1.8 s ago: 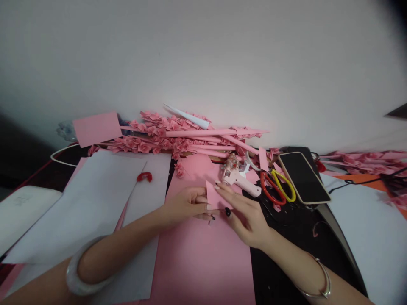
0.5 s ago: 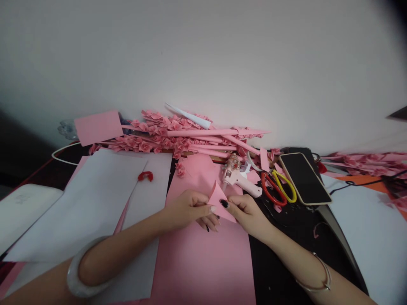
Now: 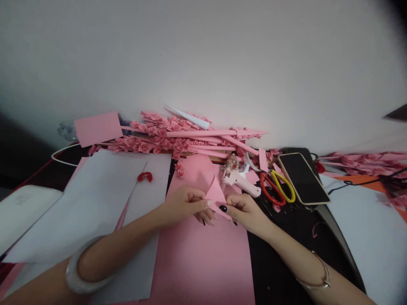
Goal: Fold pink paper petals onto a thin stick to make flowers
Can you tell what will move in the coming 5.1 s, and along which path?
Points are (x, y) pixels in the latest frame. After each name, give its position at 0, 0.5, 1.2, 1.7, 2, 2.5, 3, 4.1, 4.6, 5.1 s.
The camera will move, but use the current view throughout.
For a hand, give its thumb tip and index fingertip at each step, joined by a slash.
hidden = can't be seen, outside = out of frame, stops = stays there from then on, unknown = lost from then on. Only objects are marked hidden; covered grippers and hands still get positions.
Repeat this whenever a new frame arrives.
small pink paper square: (216, 197) (220, 225) (221, 210) (212, 193) (217, 191) (217, 197) stops
left hand: (216, 203)/(210, 216) (219, 227)/(203, 235) (219, 213)/(209, 224) (215, 199)/(211, 210) (216, 195)/(211, 204) (215, 199)/(218, 200) (212, 196)/(220, 194) (215, 209)/(218, 191) (212, 197)/(218, 192) (212, 193)/(215, 199)
right hand: (219, 206)/(231, 217) (219, 213)/(225, 216) (230, 195)/(221, 196) (221, 206)/(214, 186) (227, 199)/(216, 192) (226, 196)/(224, 202) (227, 196)/(220, 194) (222, 198)/(216, 189) stops

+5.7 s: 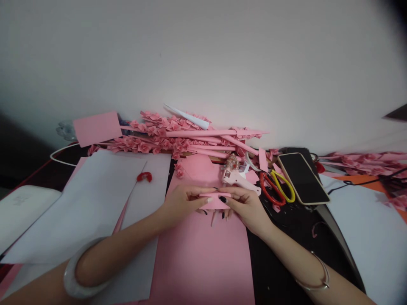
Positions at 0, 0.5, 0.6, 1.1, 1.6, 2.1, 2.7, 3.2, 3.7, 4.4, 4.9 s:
small pink paper square: (215, 200) (214, 201) (214, 201) (214, 200) (214, 199) (214, 199) (214, 199) (214, 201) (217, 219) (217, 208) (212, 214)
left hand: (211, 199)/(217, 190) (208, 200)/(216, 194) (208, 200)/(216, 193) (210, 198)/(217, 194) (209, 198)/(217, 193) (210, 199)/(217, 193) (210, 199)/(218, 193) (208, 200)/(213, 201) (213, 215)/(211, 223) (212, 207)/(210, 213) (209, 205)/(203, 212)
right hand: (221, 199)/(216, 189) (220, 201)/(215, 193) (220, 201)/(215, 192) (222, 200)/(215, 190) (222, 200)/(216, 190) (222, 200)/(215, 189) (222, 199)/(215, 188) (221, 200)/(217, 193) (217, 210)/(223, 221) (225, 197)/(235, 209) (221, 207)/(226, 217)

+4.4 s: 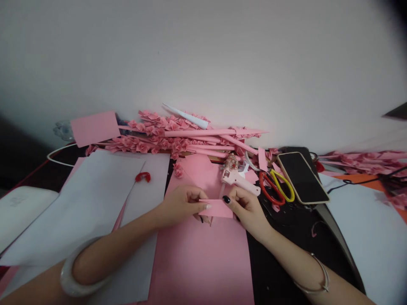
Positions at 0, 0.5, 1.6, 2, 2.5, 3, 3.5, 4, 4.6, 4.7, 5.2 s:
small pink paper square: (216, 208) (211, 214) (218, 197) (216, 194) (213, 197) (215, 204) (213, 200) stops
left hand: (211, 207)/(209, 213) (208, 205)/(202, 212) (213, 206)/(215, 190) (206, 193)/(197, 208) (209, 198)/(217, 197) (208, 198)/(214, 195) (211, 197)/(215, 191) (210, 197)/(217, 191) stops
right hand: (224, 197)/(234, 209) (220, 207)/(225, 217) (223, 210)/(223, 195) (224, 196)/(226, 210) (222, 197)/(218, 198) (227, 200)/(217, 191) (221, 201)/(214, 189) (220, 201)/(214, 191) stops

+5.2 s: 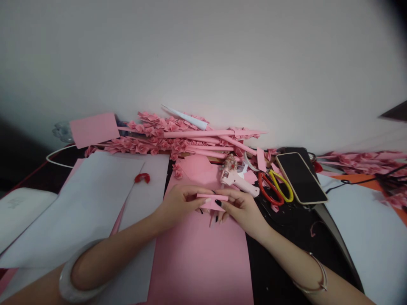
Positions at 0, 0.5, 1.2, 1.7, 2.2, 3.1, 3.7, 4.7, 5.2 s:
small pink paper square: (212, 202) (212, 202) (212, 202) (211, 204) (211, 207) (214, 212) (210, 210) (214, 203) (216, 199)
left hand: (206, 199)/(216, 194) (208, 197)/(215, 194) (207, 198)/(215, 195) (205, 203)/(210, 202) (206, 206)/(209, 210) (210, 211)/(207, 216) (209, 200)/(208, 208) (211, 211)/(216, 193) (208, 203)/(215, 192)
right hand: (217, 203)/(211, 194) (217, 201)/(211, 194) (217, 202)/(211, 194) (217, 205)/(211, 196) (217, 205)/(212, 203) (221, 201)/(236, 214) (218, 204)/(224, 213) (221, 198)/(226, 206) (226, 203)/(221, 200)

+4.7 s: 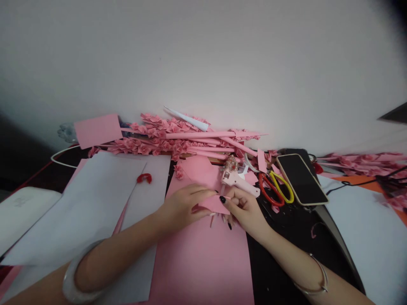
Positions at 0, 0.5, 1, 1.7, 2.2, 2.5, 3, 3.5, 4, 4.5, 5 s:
small pink paper square: (215, 203) (216, 199) (215, 196) (216, 193) (214, 195) (214, 195) (217, 194) (217, 197) (216, 196) (215, 198) (218, 191)
left hand: (212, 211)/(217, 194) (209, 203)/(216, 193) (205, 192)/(204, 203) (207, 195)/(197, 207) (209, 199)/(210, 203) (209, 191)/(211, 191) (204, 188)/(209, 185) unknown
right hand: (222, 198)/(227, 206) (227, 203)/(222, 200) (224, 195)/(220, 196) (225, 194)/(221, 190) (226, 194)/(224, 199) (228, 192)/(224, 194) (234, 192)/(227, 187) (223, 198)/(221, 186) (226, 193)/(224, 197) (228, 192)/(224, 196) (232, 196)/(225, 186)

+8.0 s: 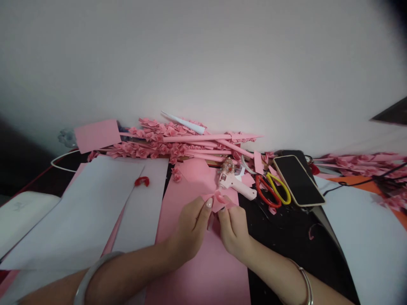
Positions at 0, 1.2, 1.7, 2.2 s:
left hand: (209, 200)/(209, 220) (212, 203)/(218, 213) (213, 204)/(212, 220) (212, 196)/(211, 199)

